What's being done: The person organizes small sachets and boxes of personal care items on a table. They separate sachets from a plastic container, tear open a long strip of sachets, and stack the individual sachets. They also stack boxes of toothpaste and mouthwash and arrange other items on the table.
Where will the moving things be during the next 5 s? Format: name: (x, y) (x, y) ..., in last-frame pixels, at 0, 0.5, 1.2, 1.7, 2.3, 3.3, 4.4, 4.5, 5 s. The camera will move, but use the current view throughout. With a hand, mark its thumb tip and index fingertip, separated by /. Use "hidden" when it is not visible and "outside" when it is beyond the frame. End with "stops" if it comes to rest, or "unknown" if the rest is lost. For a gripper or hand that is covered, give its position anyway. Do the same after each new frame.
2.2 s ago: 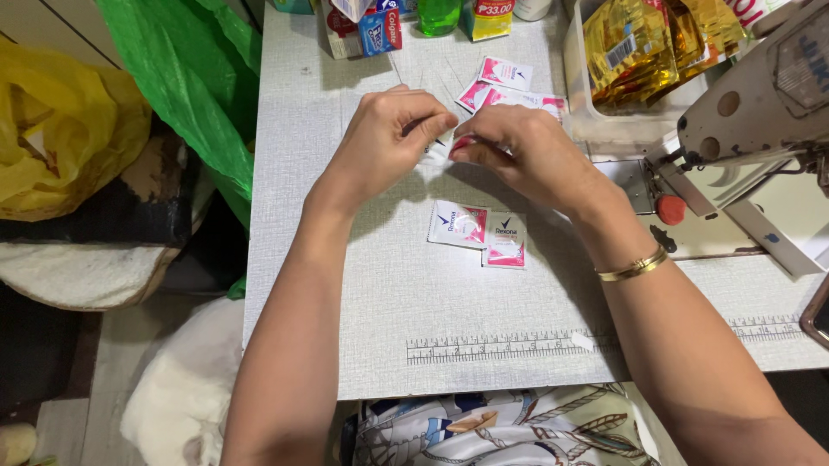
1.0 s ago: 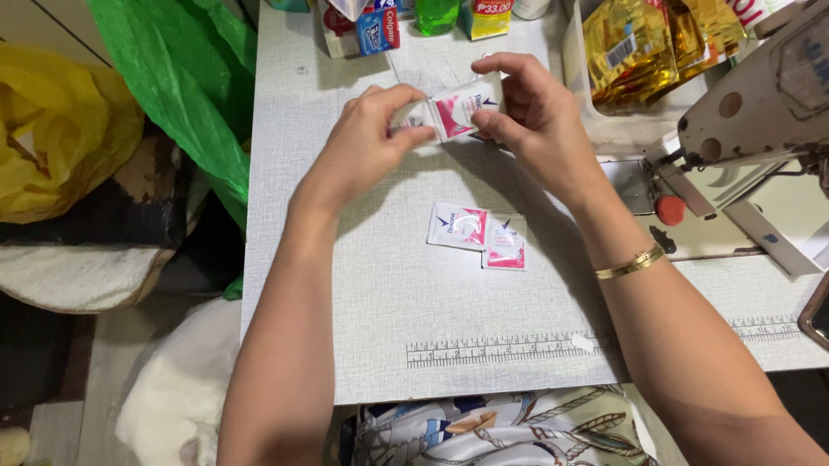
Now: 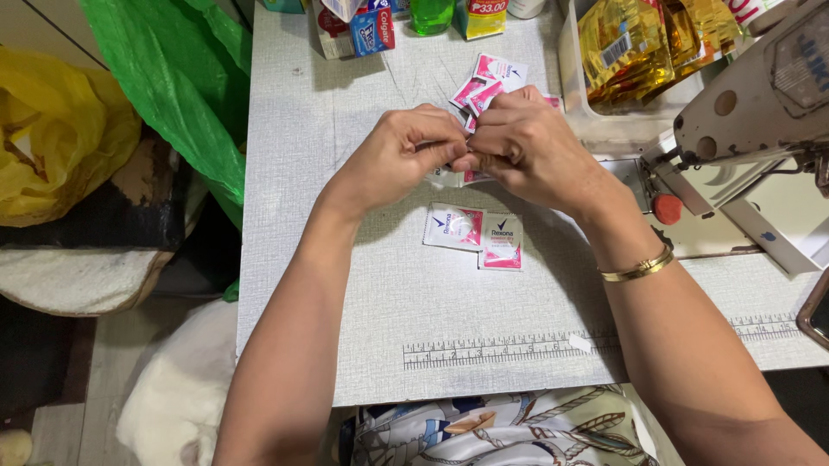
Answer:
strip of pink and white Rexona sachets: (462, 168) (461, 161) (460, 131) (469, 170) (457, 150) (444, 148) (562, 57) (565, 57) (555, 56)
left hand: (468, 154)/(470, 167) (467, 143)/(469, 158) (463, 150)/(456, 146) (472, 152)/(462, 171) (463, 144)/(467, 152) (439, 154)/(459, 151) (485, 195)/(487, 156) (489, 202)/(487, 177) (447, 261)/(451, 217)
right hand: (457, 171)/(483, 163) (456, 163)/(480, 151) (470, 142)/(478, 135) (478, 165)/(491, 162) (464, 170)/(477, 152) (461, 165)/(476, 154) (543, 51)/(554, 4) (548, 47)/outside (541, 68)/outside

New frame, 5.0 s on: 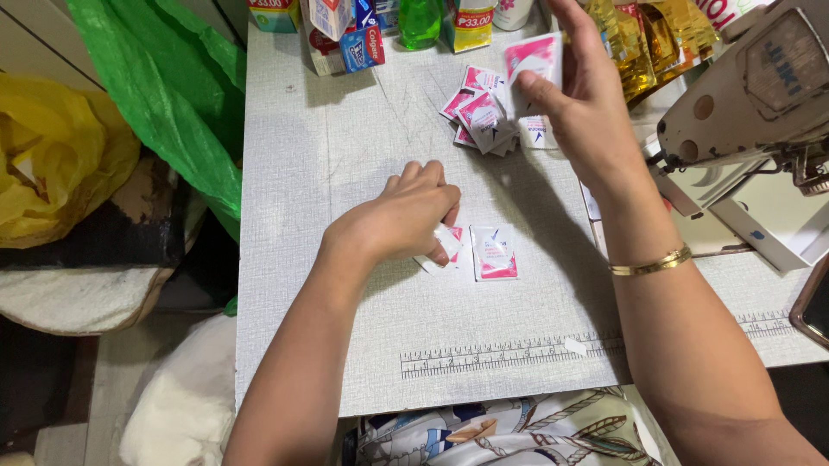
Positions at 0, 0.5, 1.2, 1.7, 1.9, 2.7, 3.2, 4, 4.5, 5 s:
strip of pink and white Rexona sachets: (534, 67) (525, 82) (438, 104) (521, 72) (511, 76) hidden hidden hidden hidden hidden
pink and white Rexona sachet: (440, 246) (490, 270) (407, 119) (519, 80) (496, 97) hidden hidden hidden hidden hidden
pink and white Rexona sachet: (495, 255) (499, 264) (407, 119) (519, 80) (495, 98) hidden hidden hidden hidden hidden
pile of pink and white Rexona sachets: (486, 113) (486, 113) (486, 113) (486, 113) (504, 89) (522, 56) (420, 48) stops
blue Bioderm soap boxes: hidden hidden hidden outside outside outside outside outside outside (429, 163)
left hand: (439, 267)/(442, 224) (488, 293)/(511, 230) (421, 106)/(421, 102) (434, 103)/(422, 90) (487, 145)/(465, 113) (493, 125)/(471, 51) (393, 86)/(364, 58) (359, 81)/(326, 58) (356, 86)/(318, 65) (247, 94)/(207, 87)
right hand: (521, 79)/(542, 3) (517, 93)/(521, 81) (460, 124)/(453, 110) (515, 89)/(515, 77) (502, 113)/(534, 59) (516, 123)/(516, 89) (449, 5)/outside outside outside (463, 204)/(443, 120)

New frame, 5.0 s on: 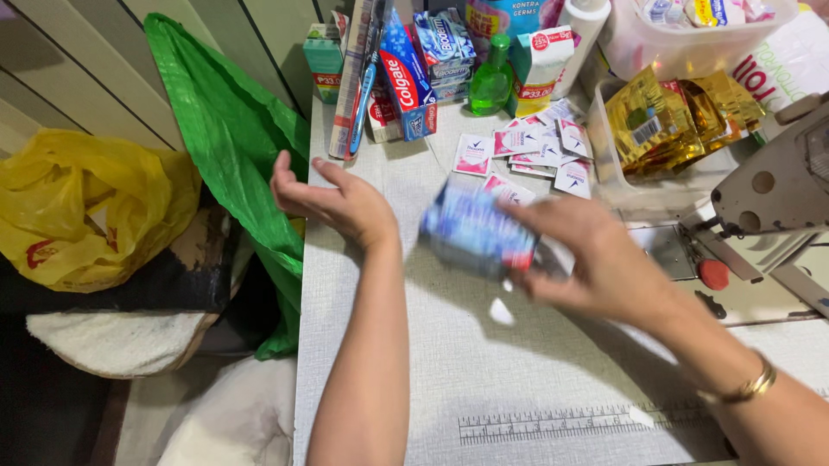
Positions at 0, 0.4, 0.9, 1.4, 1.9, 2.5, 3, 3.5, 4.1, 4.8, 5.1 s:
blue Bioderm soap boxes: (479, 230) (469, 302) stops
blue Bioderm soap boxes: (443, 44) (443, 44) (422, 41) (427, 40) (446, 53) (537, 238) (560, 268) (574, 270) (570, 271) (565, 261) (540, 244)
single blue Bioderm soap box: (449, 91) (449, 91) (446, 90) (442, 90) (439, 89) (531, 277) (521, 264) stops
small green bottle: (490, 82) (490, 82) (490, 82) (480, 155) (490, 143) (490, 143) (490, 143) (507, 141) (535, 147) (527, 163) (527, 163)
Colgate toothbrush pack: (356, 80) (356, 80) (353, 88) (344, 90) (345, 87) (359, 80) (362, 68) (354, 98) stops
left hand: (316, 164)/(284, 159) (317, 163)/(288, 157) (338, 159)/(309, 145) (341, 156)/(312, 140) (343, 156)/(314, 135) (348, 162)/(318, 140) (379, 159)/(367, 136) (472, 180)/(484, 143) (527, 148)/(502, 115) (459, 177)/(464, 164) (449, 162)/(456, 154)
right hand: (517, 274)/(500, 197) (493, 223)/(487, 177) (429, 65)/(447, 14) (421, 85)/(452, 21) (451, 99)/(464, 13) (579, 290)/(538, 208) (590, 313)/(550, 223) (608, 319)/(562, 214) (604, 322)/(563, 219) (586, 316)/(553, 208) (561, 287)/(527, 204)

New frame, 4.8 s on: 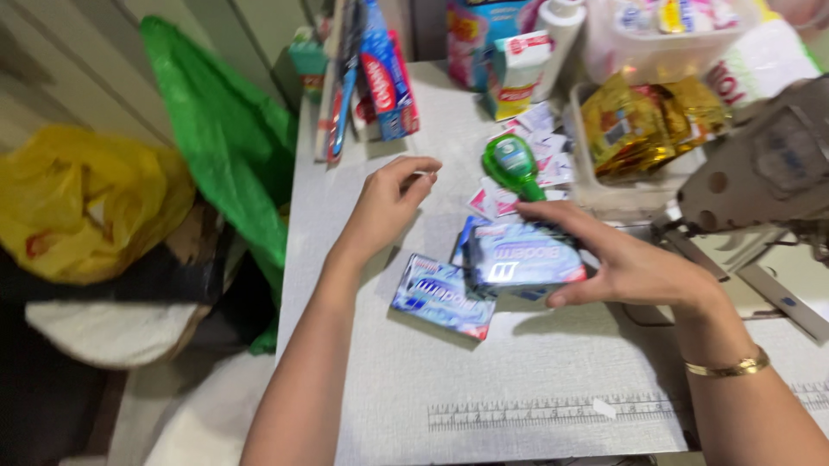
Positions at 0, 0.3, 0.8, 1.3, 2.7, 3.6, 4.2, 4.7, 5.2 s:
blue Bioderm soap boxes: (444, 298) (444, 298) (444, 298) (444, 298) (444, 298) (426, 231) (430, 197) (430, 198) (496, 62)
blue Bioderm soap boxes: (525, 256) (499, 242) (489, 190) (488, 189) (437, 229) (406, 198) (424, 233) (424, 232) (478, 107)
single blue Bioderm soap box: (477, 249) (477, 249) (477, 249) (455, 263) (430, 266) (424, 261) (421, 258) (421, 251) (467, 137)
left hand: (431, 179)/(437, 166) (422, 164)/(430, 157) (432, 234)/(434, 190) (455, 285)/(462, 214) (417, 271)/(418, 185) (402, 260)/(406, 185) (407, 266)/(395, 167) (384, 254)/(392, 170) (309, 158)/(317, 155)
right hand: (546, 310)/(516, 207) (525, 283)/(493, 203) (505, 219)/(497, 149) (505, 217)/(503, 150) (469, 281)/(449, 209) (453, 261)/(461, 216) (451, 273)/(458, 185) (450, 262)/(466, 184) (474, 143)/(531, 55)

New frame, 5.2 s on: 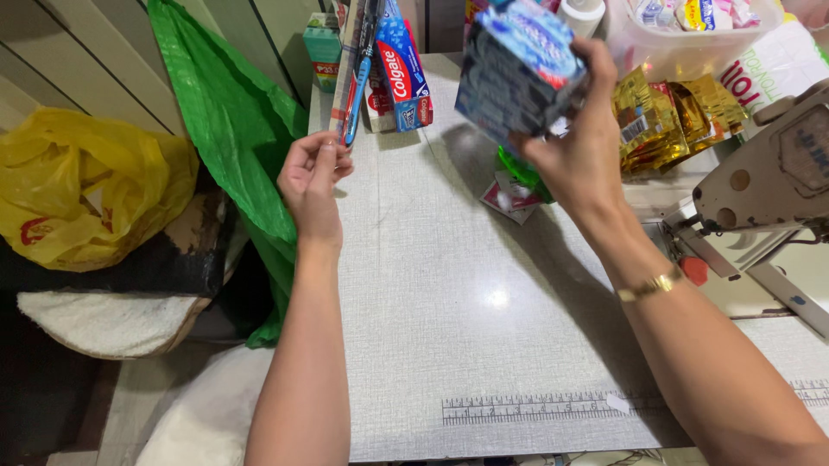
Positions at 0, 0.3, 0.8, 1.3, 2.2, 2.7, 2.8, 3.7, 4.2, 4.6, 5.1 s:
blue Bioderm soap boxes: (528, 49) (487, 29) (445, 27) outside outside stops
blue Bioderm soap boxes: (510, 93) (477, 71) (449, 68) (439, 47) (457, 48) stops
single blue Bioderm soap box: (497, 124) (470, 105) (449, 100) (442, 85) (461, 77) stops
Colgate toothbrush pack: (356, 71) (357, 70) (352, 57) (354, 49) (354, 53) (354, 53) (354, 53) (361, 44) (543, 76) outside outside
left hand: (329, 141)/(337, 138) (327, 146)/(333, 142) (349, 150)/(351, 143) (361, 155)/(363, 145) (369, 160)/(363, 143) (437, 133)/(394, 82) (439, 130)/(394, 84) (365, 113)/(345, 96) (514, 173)/(503, 162) (412, 37)/(403, 28) (446, 6)/outside
right hand: (498, 133)/(567, 43) (481, 117)/(520, 23) (460, 121)/(480, 31) (450, 91)/(466, 8) (561, 143)/(569, 126) (558, 148)/(573, 129) (556, 148)/(571, 129) (535, 166)/(547, 142) (529, 143)/(523, 118) (536, 140)/(525, 106) (549, 132)/(538, 101)

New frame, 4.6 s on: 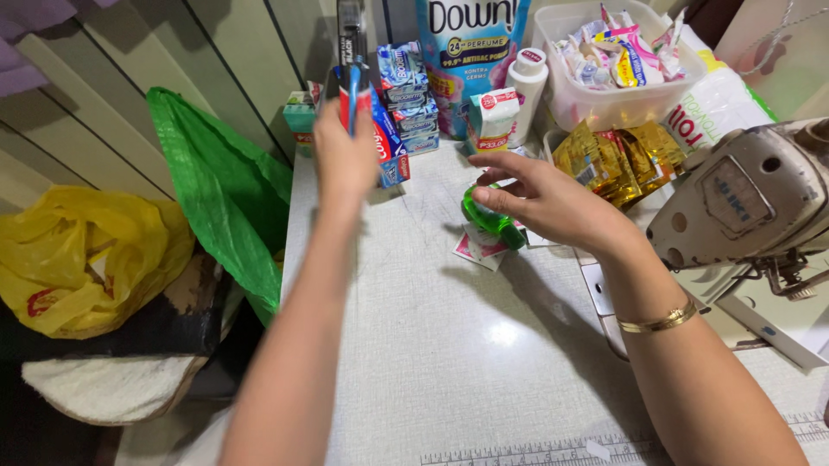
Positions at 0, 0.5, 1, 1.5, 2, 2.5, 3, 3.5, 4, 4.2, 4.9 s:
pile of pink and white Rexona sachets: (492, 236) (492, 236) (492, 236) (492, 236) (492, 236) (482, 216) (425, 258) (421, 278) (405, 285) stops
small green bottle: (490, 214) (490, 214) (490, 214) (467, 217) (445, 141) (428, 142) stops
Colgate toothbrush pack: (354, 71) (389, 62) (356, 94) stops
pink and white Rexona sachet: hidden hidden hidden hidden hidden hidden hidden (438, 243) (463, 193) (410, 232) (362, 226)
pink and white Rexona sachet: hidden hidden hidden hidden hidden hidden hidden hidden (457, 271) (457, 271) (450, 213)
left hand: (369, 109)/(361, 101) (402, 75)/(383, 57) (349, 81)/(312, 60) (457, 220)/(465, 183) (442, 150)/(438, 130) (439, 161)/(407, 118) (417, 221)/(402, 198) (427, 274)/(408, 227) (400, 230)/(400, 218) (419, 235)/(432, 223) (349, 212)/(375, 191)
right hand: (477, 196)/(470, 163) (488, 188)/(481, 158) (515, 189)/(510, 175) (495, 236)/(501, 196) (542, 152)/(542, 136) (478, 191)/(501, 152) (419, 263)/(426, 219) (436, 260)/(434, 222) (466, 194)/(460, 178) (432, 221)/(420, 203) (456, 222)/(459, 222)

